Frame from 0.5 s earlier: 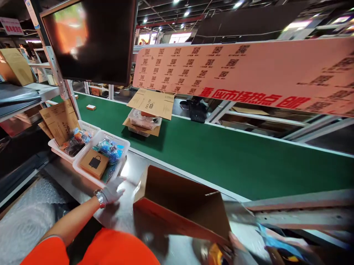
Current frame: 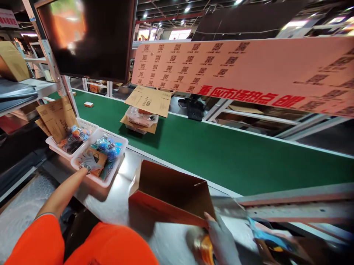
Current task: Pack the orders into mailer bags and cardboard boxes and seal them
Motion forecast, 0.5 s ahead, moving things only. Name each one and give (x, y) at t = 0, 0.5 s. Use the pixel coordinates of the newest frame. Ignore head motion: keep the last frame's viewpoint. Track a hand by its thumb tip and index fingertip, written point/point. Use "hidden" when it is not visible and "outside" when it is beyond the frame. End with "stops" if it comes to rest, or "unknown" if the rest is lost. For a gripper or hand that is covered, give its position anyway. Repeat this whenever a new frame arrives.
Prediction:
small brown box with black bag print: (95, 160) (109, 153)
left hand: (101, 167)/(94, 158) (118, 170)/(98, 138)
right hand: (205, 214)/(201, 214) (205, 194)/(209, 179)

